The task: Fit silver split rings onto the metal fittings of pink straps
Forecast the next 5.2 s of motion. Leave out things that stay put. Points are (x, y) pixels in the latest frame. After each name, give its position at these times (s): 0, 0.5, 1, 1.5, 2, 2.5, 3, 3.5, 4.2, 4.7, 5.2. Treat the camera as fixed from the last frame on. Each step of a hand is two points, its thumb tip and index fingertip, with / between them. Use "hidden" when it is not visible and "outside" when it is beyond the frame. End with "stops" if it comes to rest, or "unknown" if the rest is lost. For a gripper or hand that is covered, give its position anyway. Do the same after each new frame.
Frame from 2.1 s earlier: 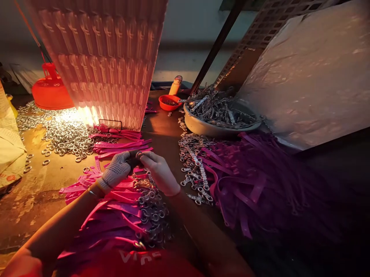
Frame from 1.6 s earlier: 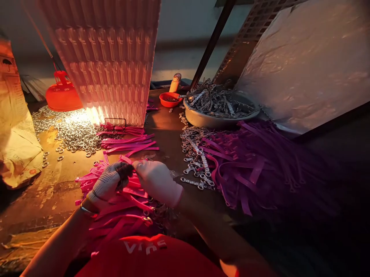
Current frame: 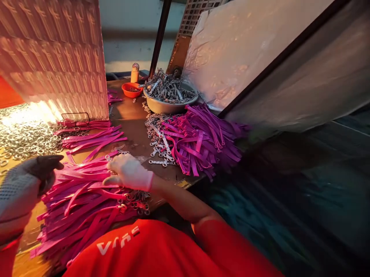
handful of silver split rings: hidden (96, 170) (92, 178) (88, 188) (89, 185) (88, 186) (77, 190) (84, 191) (87, 182) hidden hidden
silver metal fitting: hidden (145, 160) (92, 170) (94, 166) (97, 166) (93, 168) (93, 167) (94, 170) (97, 169) (125, 141) (126, 137)
right hand: (105, 175)/(111, 166) (143, 159)/(141, 159) (92, 171)/(85, 166) (93, 165)/(94, 159) (97, 163)/(98, 158) (93, 166)/(91, 162) (92, 170)/(92, 165) (91, 174)/(93, 169) (96, 170)/(101, 174) (125, 142)/(123, 148) (127, 138)/(122, 136)

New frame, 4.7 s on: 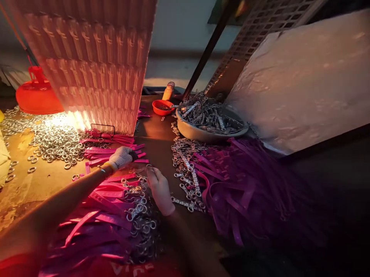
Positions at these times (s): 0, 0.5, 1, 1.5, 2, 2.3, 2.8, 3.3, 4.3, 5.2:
pink strap: (119, 160) (120, 164) (106, 196) (102, 202) (108, 188) (112, 198) hidden hidden hidden hidden
handful of silver split rings: hidden hidden hidden hidden hidden (95, 187) (115, 190) (108, 201) hidden hidden
silver metal fitting: (149, 167) (151, 163) (130, 174) (128, 180) (130, 189) hidden hidden hidden hidden hidden
silver metal fitting: hidden hidden hidden hidden hidden hidden (144, 180) (121, 182) (149, 168) (128, 170)
left hand: (138, 158)/(136, 161) (143, 157)/(142, 158) (128, 182)/(124, 186) (125, 188)/(124, 192) unknown
right hand: (149, 170)/(144, 174) (152, 165)/(146, 160) (135, 180)/(132, 177) (127, 187)/(130, 181) (122, 199)/(131, 189) (174, 173)/(172, 174) (149, 177)/(146, 174) (123, 184)/(122, 173) (150, 168)/(145, 173) (131, 174)/(127, 171)

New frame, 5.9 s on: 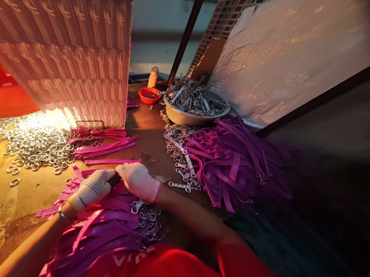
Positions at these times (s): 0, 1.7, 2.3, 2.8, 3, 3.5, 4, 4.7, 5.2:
pink strap: (104, 196) (109, 175) hidden hidden hidden hidden hidden hidden hidden
pink strap: (110, 162) (110, 162) (110, 162) (110, 162) (110, 162) (110, 162) (110, 162) (105, 162) (101, 187)
handful of silver split rings: hidden hidden (103, 193) (103, 197) (106, 195) (114, 190) (122, 186) (118, 182) (114, 180)
silver metal fitting: hidden hidden hidden (114, 177) (118, 183) (116, 184) (134, 177) (153, 160) (125, 167)
left hand: (114, 181)/(115, 183) (115, 185)/(117, 173) (107, 181)/(112, 173) (107, 184)/(109, 187) (112, 188)/(112, 196) (112, 195)/(111, 199) (134, 175)/(127, 186) (134, 162)/(134, 162) (125, 166)/(120, 175)
right hand: (122, 176)/(121, 175) (124, 179)/(132, 172) (172, 140)/(169, 140) (112, 182)/(109, 171) (117, 185)/(111, 176) (118, 189)/(113, 183) (135, 177)/(137, 182) (155, 161)/(149, 159) (126, 169)/(124, 167)

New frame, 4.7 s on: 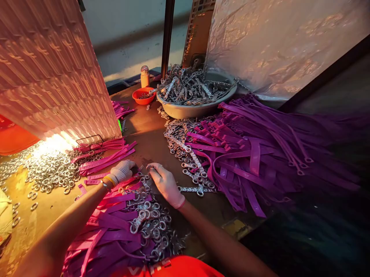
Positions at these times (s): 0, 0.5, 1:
pink strap: (107, 177) (101, 206) (104, 214)
silver metal fitting: (150, 168) (120, 183) (118, 188)
left hand: (135, 173)/(135, 173) (115, 184)/(114, 193) (117, 197)/(118, 200)
right hand: (152, 170)/(147, 168) (121, 185)/(119, 183) (120, 189)/(119, 187)

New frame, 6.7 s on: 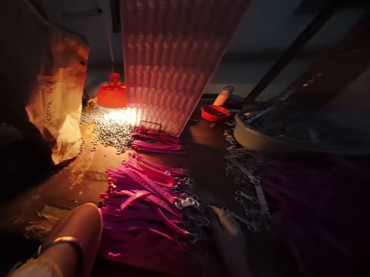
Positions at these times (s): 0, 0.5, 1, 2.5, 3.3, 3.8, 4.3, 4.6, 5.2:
silver metal fitting: hidden hidden (232, 146) (177, 158) (171, 159) (165, 152) (165, 157) (188, 159) (198, 167)
right hand: (207, 212)/(202, 210) (209, 207)/(204, 204) (235, 152)/(232, 153) (175, 159)/(172, 162) (172, 161)/(172, 166) (167, 150)/(167, 153) (165, 160)/(165, 161) (189, 158)/(184, 159) (201, 167)/(195, 165)

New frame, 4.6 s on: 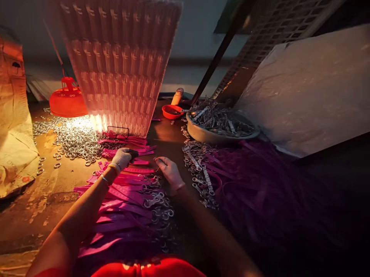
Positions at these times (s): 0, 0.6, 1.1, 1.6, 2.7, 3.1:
pink strap: (133, 162) (130, 160) (122, 195) (115, 204) (131, 188) (129, 178)
handful of silver split rings: hidden hidden hidden hidden (102, 197) (125, 186)
silver metal fitting: (156, 160) (164, 167) (140, 181) (136, 185) (158, 194) hidden
left hand: (137, 154)/(137, 155) (143, 160)/(142, 161) (143, 186)/(137, 194) (136, 197)/(132, 203) (108, 180)/(115, 181) (133, 181)/(131, 172)
right hand: (156, 160)/(153, 161) (166, 167)/(161, 165) (145, 186)/(140, 182) (138, 190)/(135, 182) (161, 200)/(162, 193) (187, 149)/(186, 149)

